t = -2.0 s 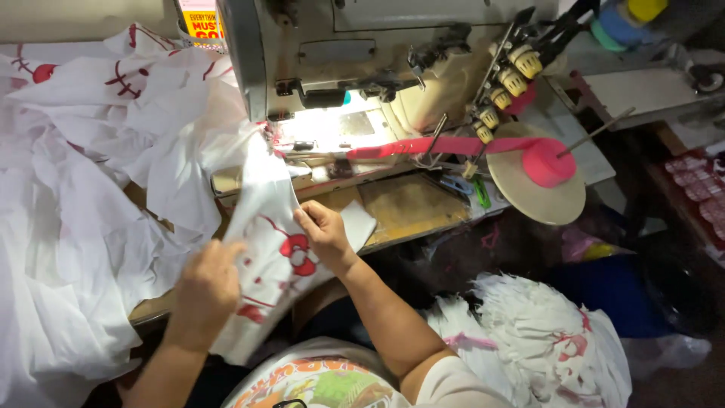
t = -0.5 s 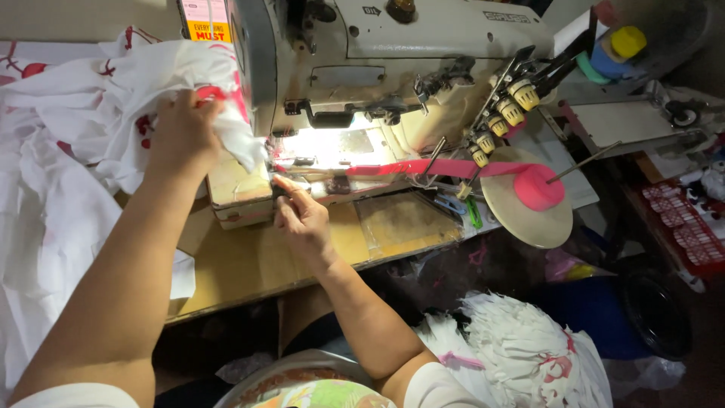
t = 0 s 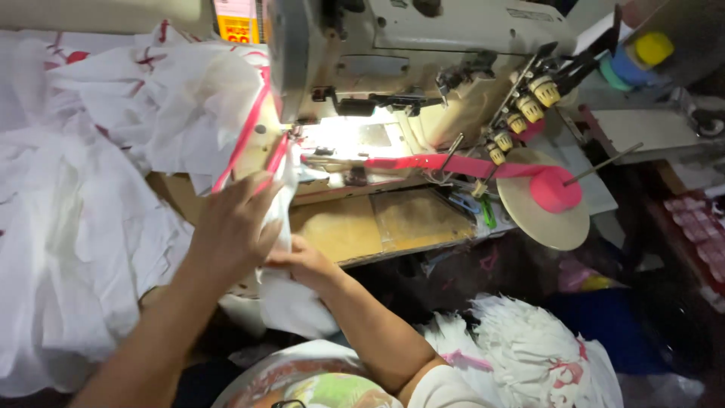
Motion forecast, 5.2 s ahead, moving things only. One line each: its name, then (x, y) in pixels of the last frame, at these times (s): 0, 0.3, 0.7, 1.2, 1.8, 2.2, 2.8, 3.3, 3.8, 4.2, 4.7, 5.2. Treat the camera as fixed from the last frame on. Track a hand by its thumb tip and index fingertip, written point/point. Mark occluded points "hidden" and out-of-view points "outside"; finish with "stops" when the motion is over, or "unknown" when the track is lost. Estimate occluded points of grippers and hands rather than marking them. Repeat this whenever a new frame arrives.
white Hello Kitty tank top with pink trim: (255, 204) (287, 251) (94, 210) (196, 230) (223, 220) (238, 208) (246, 195) (239, 195) (235, 160) (206, 134) (181, 96) (177, 97)
white Hello Kitty tank top with pink trim: (68, 261) (68, 261) (68, 261) (68, 261) (68, 261) (68, 261) (68, 261) (68, 261) (68, 261) (68, 261) (68, 261) (62, 246)
left hand: (267, 224)/(279, 189) (208, 320)/(204, 319) (180, 300)/(204, 278) (224, 220)/(232, 201) (286, 195)/(286, 187) (282, 202)/(286, 195) (272, 165)/(271, 146) (276, 262)/(268, 223) (227, 202)/(247, 189) (204, 190)/(179, 137) (167, 124)/(167, 60) (90, 202)/(75, 202)
right hand: (275, 257)/(266, 249) (384, 228)/(387, 237) (204, 239)/(188, 226) (252, 252)/(254, 250) (337, 236)/(339, 240) (342, 221)/(343, 227) (314, 238)/(319, 245) (312, 242)/(314, 219) (307, 198)/(307, 184) (304, 211)/(299, 187) (296, 235)/(286, 223) (291, 236)/(279, 224)

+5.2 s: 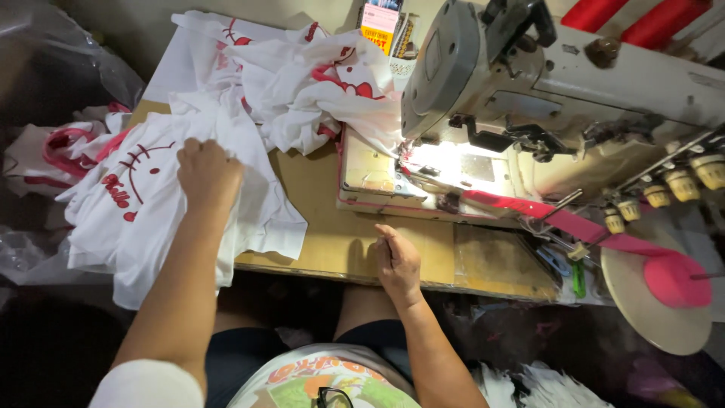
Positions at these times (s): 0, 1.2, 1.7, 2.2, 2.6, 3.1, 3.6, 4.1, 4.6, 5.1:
white Hello Kitty tank top with pink trim: (210, 193) (224, 279) (190, 254) (140, 265) (291, 248) (297, 231) (310, 227) (387, 160) (388, 162) (401, 162)
left hand: (227, 162)/(216, 159) (325, 406)/(334, 368) (32, 220)/(50, 203) (103, 32)/(99, 18) (390, 151)/(387, 141) (389, 203)/(396, 184) (406, 193)/(409, 173) (348, 161)/(349, 143) (382, 212)/(385, 194) (399, 187)/(409, 147)
right hand: (382, 240)/(375, 225) (289, 324)/(265, 319) (303, 119)/(293, 108) (277, 340)/(216, 261) (374, 253)/(368, 229) (399, 267)/(395, 266) (407, 261)/(408, 270) (401, 226)/(403, 237) (414, 202)/(407, 195) (409, 176)/(407, 179)

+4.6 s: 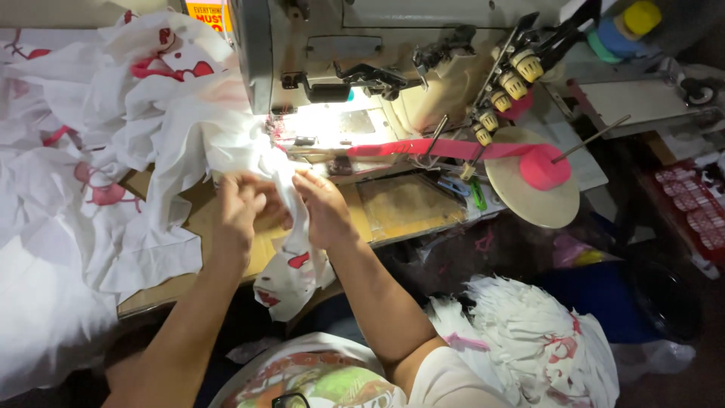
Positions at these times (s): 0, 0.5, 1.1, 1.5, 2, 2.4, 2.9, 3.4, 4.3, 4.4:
white Hello Kitty tank top with pink trim: (221, 147) (226, 142) (230, 147) (223, 154) (230, 149) (240, 153) (250, 194) (281, 227) (253, 216) (248, 201)
left hand: (261, 198)/(256, 180) (268, 168)/(261, 124) (262, 237)/(246, 215) (273, 183)/(255, 156) (263, 186)/(264, 168) (268, 260)/(269, 243) (229, 290)/(235, 280) (233, 285)/(236, 281) (237, 216)/(242, 200) (231, 180)/(231, 176)
right hand: (294, 177)/(286, 173) (284, 153)/(283, 157) (287, 227)/(287, 224) (297, 193)/(287, 168) (297, 198)/(284, 168) (284, 235)/(282, 233) (280, 239)/(276, 226) (424, 206)/(419, 206) (306, 212)/(301, 220) (302, 200)/(298, 209)

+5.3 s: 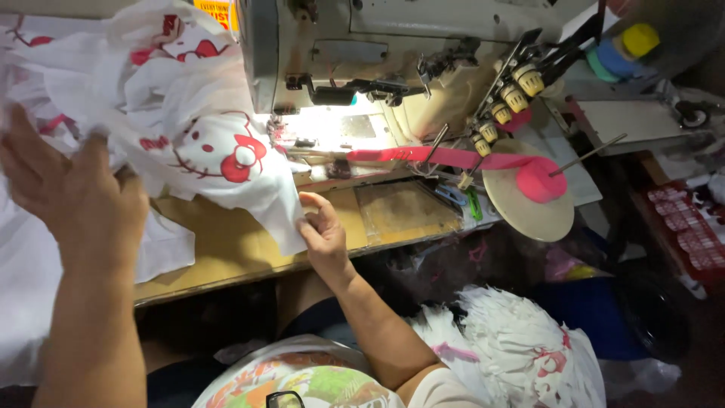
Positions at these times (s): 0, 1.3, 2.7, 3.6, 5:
white Hello Kitty tank top with pink trim: (204, 142) (216, 189) (253, 260) (143, 236) (208, 235)
left hand: (124, 173)/(102, 137) (220, 281)/(237, 270) (174, 345)/(171, 351) (38, 229)/(28, 202) (212, 212)/(210, 212)
right hand: (298, 221)/(300, 197) (286, 219)/(259, 205) (331, 253)/(335, 259) (287, 317)/(277, 305) (467, 200)/(467, 198)

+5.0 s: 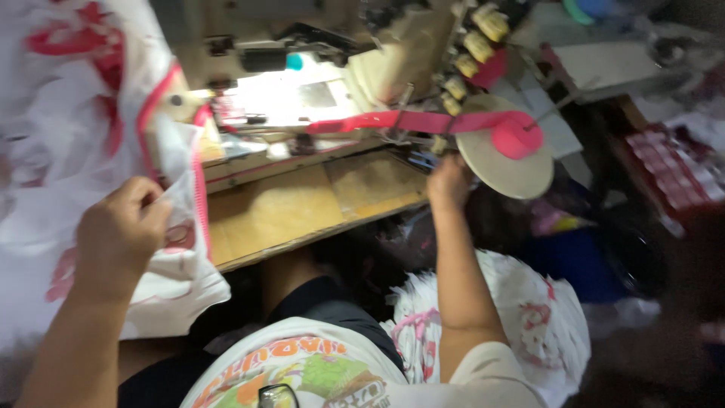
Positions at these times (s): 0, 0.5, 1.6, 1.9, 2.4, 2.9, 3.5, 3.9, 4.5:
white Hello Kitty tank top with pink trim: (159, 232) (140, 245) (169, 236) (169, 242) (156, 250) (152, 245) (152, 245) (159, 246) (157, 248)
green thread snips: hidden hidden (446, 168) (448, 172) (440, 213) (288, 239) (231, 193) (235, 185) (223, 216)
left hand: (159, 207)/(157, 207) (162, 170)/(180, 145) (184, 185)/(187, 172) (187, 187)/(192, 176) (186, 187)/(181, 175) (173, 172)/(173, 148) (166, 169)/(171, 147) (200, 186)/(180, 173) (174, 184)/(178, 181)
right hand: (443, 165)/(443, 163) (465, 180)/(466, 177) (452, 163)/(456, 158) (450, 171)/(453, 165) (434, 218)/(438, 199) (288, 224)/(276, 209) (202, 201)/(207, 200) (209, 197)/(214, 200) (221, 194)/(208, 198)

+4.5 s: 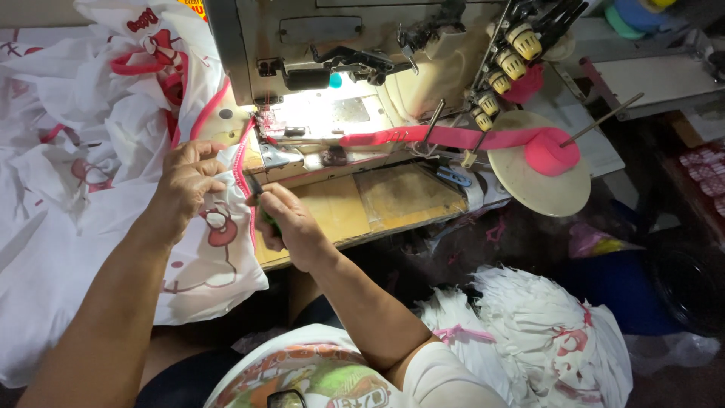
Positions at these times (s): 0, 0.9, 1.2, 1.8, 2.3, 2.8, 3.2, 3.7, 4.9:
green thread snips: (266, 215) (259, 224) (258, 223) (252, 209) (252, 209) (255, 214) stops
right hand: (264, 197)/(252, 200) (253, 201)/(249, 212) (252, 200)/(247, 211) (244, 184)/(237, 194) (244, 186)/(241, 195) (248, 190)/(241, 199) (251, 193)/(241, 201) (253, 195)/(240, 203) (249, 191)/(237, 201)

